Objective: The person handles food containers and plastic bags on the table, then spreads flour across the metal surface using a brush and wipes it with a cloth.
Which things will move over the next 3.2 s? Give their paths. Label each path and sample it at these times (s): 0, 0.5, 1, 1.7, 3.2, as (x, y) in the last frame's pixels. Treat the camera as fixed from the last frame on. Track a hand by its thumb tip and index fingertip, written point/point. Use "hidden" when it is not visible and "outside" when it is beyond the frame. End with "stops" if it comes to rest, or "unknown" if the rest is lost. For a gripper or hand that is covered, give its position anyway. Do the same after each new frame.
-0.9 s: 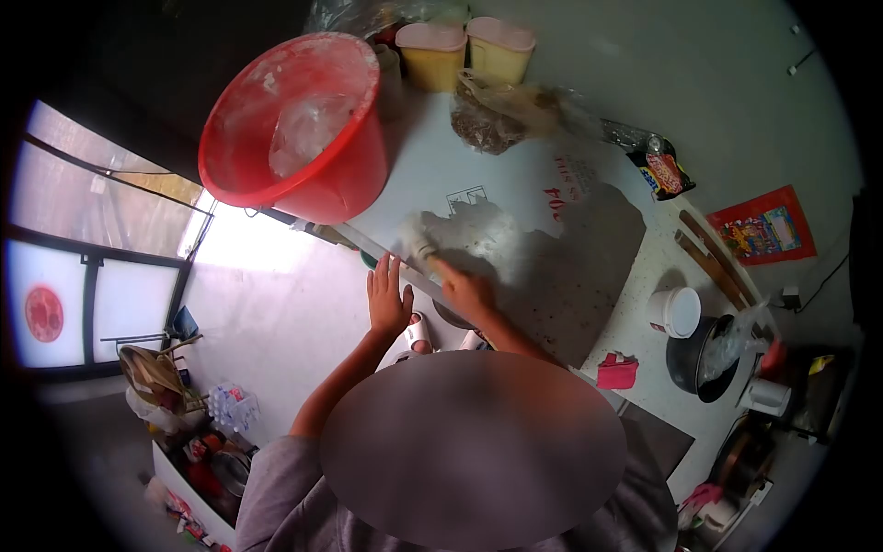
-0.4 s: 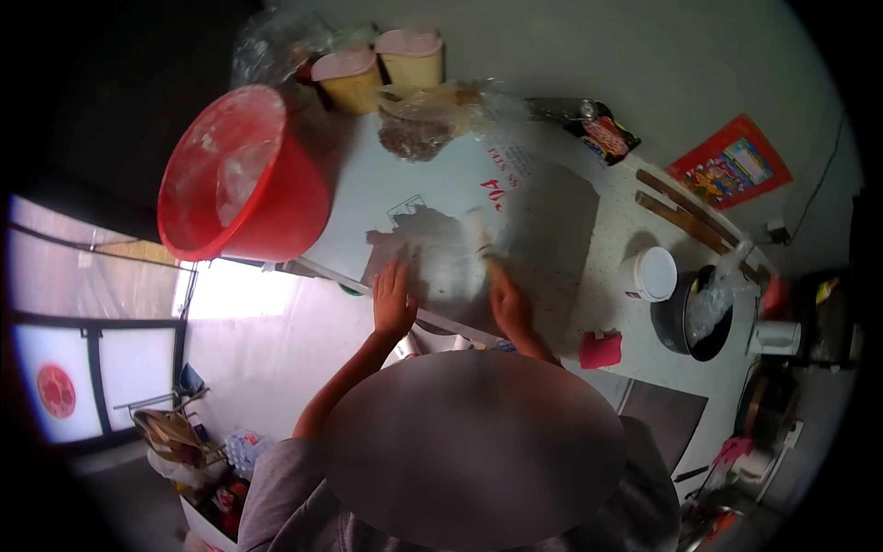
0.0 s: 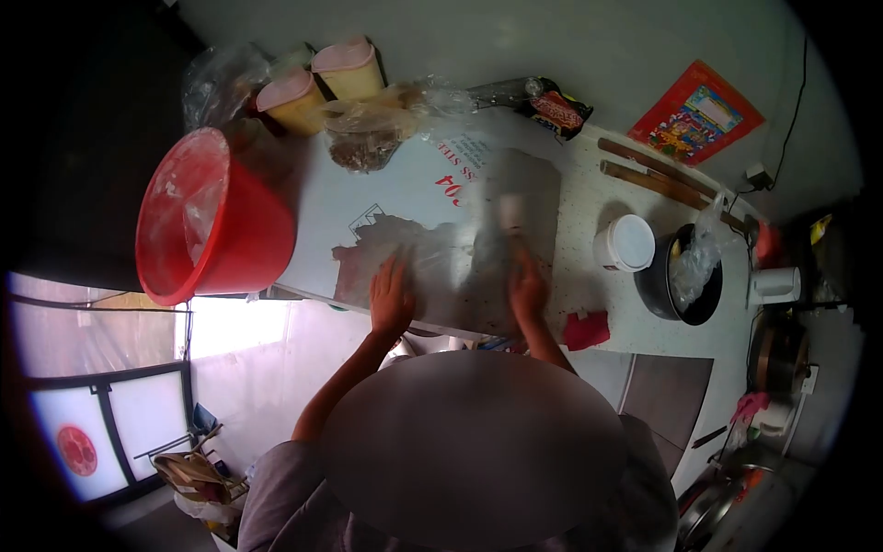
wooden-handled flour brush: (513, 226) (412, 295) (392, 299) (484, 278) (571, 238)
left hand: (407, 295)/(401, 263) (380, 288)/(373, 259) (367, 280)/(362, 254) (428, 287)/(432, 262) (456, 335)/(463, 300)
right hand: (512, 267)/(519, 250) (439, 300)/(435, 285) (421, 317)/(415, 295) (496, 319)/(502, 303) (545, 348)/(560, 332)

